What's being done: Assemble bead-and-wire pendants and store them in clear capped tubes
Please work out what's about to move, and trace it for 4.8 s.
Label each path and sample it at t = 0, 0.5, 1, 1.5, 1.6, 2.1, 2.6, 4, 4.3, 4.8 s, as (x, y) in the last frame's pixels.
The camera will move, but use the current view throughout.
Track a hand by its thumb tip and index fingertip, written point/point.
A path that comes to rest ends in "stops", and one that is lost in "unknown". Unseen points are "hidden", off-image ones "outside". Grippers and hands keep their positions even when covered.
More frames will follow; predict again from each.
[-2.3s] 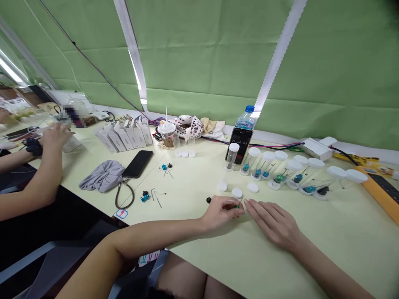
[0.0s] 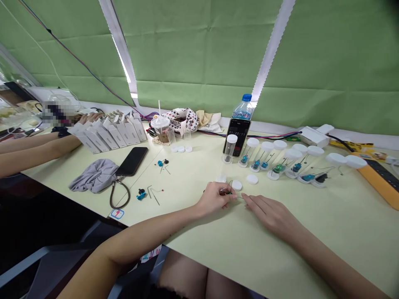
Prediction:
right hand: (254, 208)/(240, 198) (252, 210)/(240, 200) (253, 207)/(240, 198) (254, 208)/(240, 199) (253, 208)/(240, 199) (252, 209)/(240, 200) (250, 209)/(241, 201) (249, 209)/(241, 203) stops

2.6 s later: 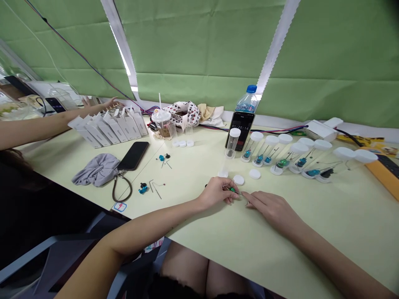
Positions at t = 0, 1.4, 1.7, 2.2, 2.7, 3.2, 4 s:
left hand: (240, 197)/(239, 194) (240, 195)/(238, 196) (239, 195)/(238, 196) (240, 196)/(238, 196) (242, 197)/(238, 197) (245, 198)/(240, 200) (247, 204)/(239, 197)
right hand: (252, 203)/(243, 195) (250, 203)/(243, 197) (250, 203)/(242, 198) (251, 202)/(243, 200) (251, 202)/(244, 203) (257, 208)/(245, 204) (259, 204)/(248, 201)

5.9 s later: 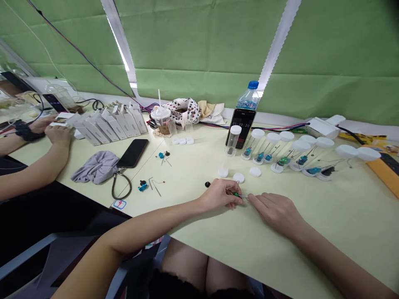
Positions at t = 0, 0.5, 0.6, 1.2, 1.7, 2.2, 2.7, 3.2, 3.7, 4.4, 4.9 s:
green bead-and-wire pendant: (236, 194) (235, 194) (235, 193) (231, 187) (235, 193) (236, 193) (234, 190) (236, 192) (235, 192) (235, 191) (232, 187)
left hand: (249, 204)/(240, 199) (247, 199)/(241, 201) (245, 199)/(240, 200) (245, 193)/(238, 195) (250, 202)/(239, 199) (249, 203)/(241, 197) (249, 197)/(239, 196) (249, 203)/(239, 195) (248, 204)/(240, 197) (249, 201)/(242, 196) (247, 194)/(239, 194)
right hand: (256, 199)/(252, 201) (255, 199)/(253, 204) (255, 198)/(252, 203) (253, 200)/(246, 193) (257, 201)/(247, 197) (255, 200)/(247, 199) (259, 199)/(248, 196) (261, 205)/(247, 199) (262, 204)/(249, 199) (253, 198)/(247, 190) (255, 200)/(248, 195)

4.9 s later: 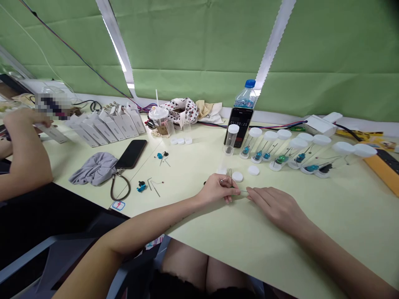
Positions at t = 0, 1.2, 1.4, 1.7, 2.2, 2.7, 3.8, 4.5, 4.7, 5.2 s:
green bead-and-wire pendant: (231, 186) (237, 190) (238, 190) (239, 187) (239, 187) (241, 191) (239, 200) (232, 198) (230, 190) (199, 164)
left hand: (245, 193)/(238, 193) (242, 197)/(242, 190) (246, 199)/(241, 192) (246, 192)/(241, 189) (246, 191)/(243, 191) (247, 191)/(247, 193) (243, 207)/(244, 203) (234, 206)/(237, 201) (235, 199)/(234, 192) (197, 161)/(201, 158)
right hand: (254, 198)/(247, 194) (252, 192)/(258, 205) (255, 189)/(257, 198) (255, 191)/(259, 200) (260, 190)/(263, 199) (260, 201)/(253, 201) (273, 186)/(268, 185) (253, 190)/(250, 194) (245, 199)/(242, 200) (231, 200)/(225, 194)

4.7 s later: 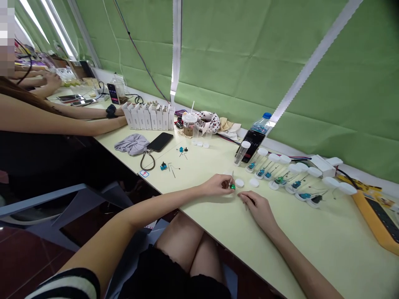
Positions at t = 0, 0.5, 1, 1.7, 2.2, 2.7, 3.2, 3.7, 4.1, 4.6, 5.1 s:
green bead-and-wire pendant: (232, 186) (215, 158) (212, 157) (222, 171) (217, 169) (219, 171) stops
small black bead: (213, 179) (213, 179) (214, 180) (224, 183) (223, 183) (222, 183) (226, 182) (222, 185) (219, 188) (224, 180) (224, 179)
left hand: (234, 193)/(234, 188) (215, 155)/(217, 155) (213, 154)/(214, 155) (222, 170)/(223, 169) (217, 166)/(217, 167) (218, 169)/(218, 169) (219, 170)/(219, 171) (221, 171)/(220, 174) (219, 170)/(219, 172) (220, 172)/(220, 172) (221, 174)/(220, 172)
right hand: (243, 195)/(239, 198) (231, 194)/(227, 190) (216, 179)/(215, 181) (227, 181)/(223, 182) (221, 185)/(217, 186) (223, 184)/(218, 178) (224, 183)/(223, 174) (214, 193)/(207, 180) (219, 189)/(216, 182) (225, 181)/(223, 178) (226, 180)/(223, 178)

